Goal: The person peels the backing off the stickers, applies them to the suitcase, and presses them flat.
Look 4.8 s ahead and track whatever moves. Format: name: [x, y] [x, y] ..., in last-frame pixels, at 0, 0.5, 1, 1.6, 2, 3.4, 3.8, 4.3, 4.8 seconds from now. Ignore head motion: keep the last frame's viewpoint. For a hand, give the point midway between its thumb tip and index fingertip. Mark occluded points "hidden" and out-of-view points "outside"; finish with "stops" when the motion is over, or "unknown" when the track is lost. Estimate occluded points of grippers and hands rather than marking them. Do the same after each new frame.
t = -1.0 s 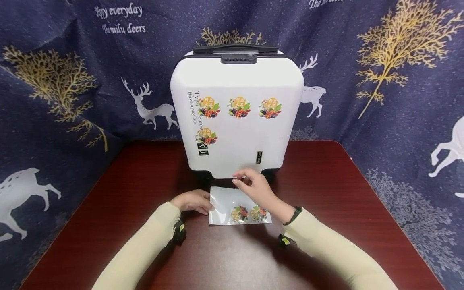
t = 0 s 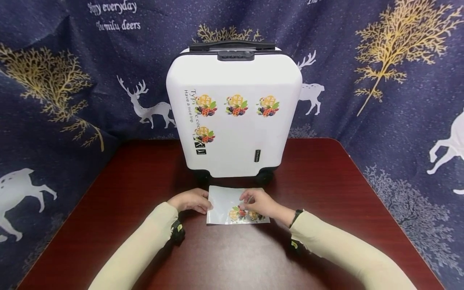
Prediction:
left hand: [212, 208] [214, 202] [225, 205] stops
right hand: [240, 205] [242, 207] [241, 207] [234, 205] [229, 207] [227, 205] [228, 205] [230, 204] [233, 204]

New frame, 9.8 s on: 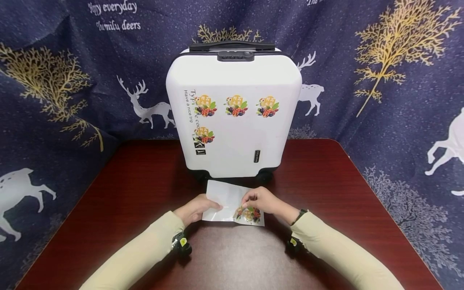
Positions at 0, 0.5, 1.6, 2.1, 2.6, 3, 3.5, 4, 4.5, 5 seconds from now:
colorful fruit sticker: [241, 213] [244, 213] [248, 209] [251, 203] [251, 194] [248, 187] [243, 178] [238, 167] [237, 154] [235, 143]
right hand: [242, 207] [244, 207] [251, 203] [256, 198] [256, 191] [254, 184] [250, 177] [245, 166] [245, 154] [243, 144]

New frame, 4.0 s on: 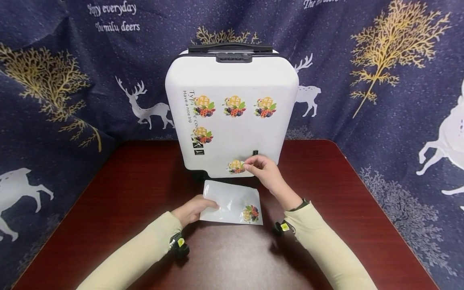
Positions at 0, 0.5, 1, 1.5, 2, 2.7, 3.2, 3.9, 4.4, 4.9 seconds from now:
colorful fruit sticker: [236, 167] [235, 154] [234, 143] [232, 139] stops
right hand: [243, 166] [243, 154] [241, 144] [239, 140] [238, 137] [238, 134] [238, 135] [239, 135] [243, 136] [247, 143]

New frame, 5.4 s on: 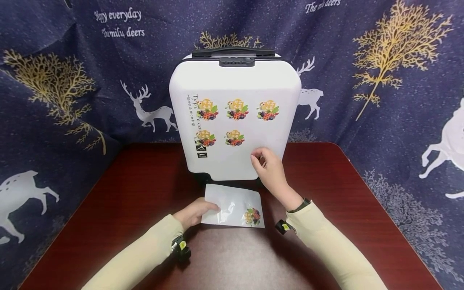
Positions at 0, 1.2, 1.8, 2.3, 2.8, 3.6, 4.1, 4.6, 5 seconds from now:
left hand: [218, 210] [220, 208] [221, 206] [219, 199] [220, 189] [248, 199] [248, 202] stops
right hand: [251, 157] [262, 200] [260, 205] [260, 212] [261, 216] [258, 217] stops

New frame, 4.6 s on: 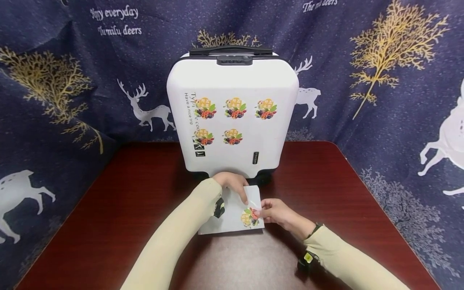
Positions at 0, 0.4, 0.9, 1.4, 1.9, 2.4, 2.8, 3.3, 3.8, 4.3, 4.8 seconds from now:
right hand: [254, 214] [253, 214] [251, 206] [246, 208] stops

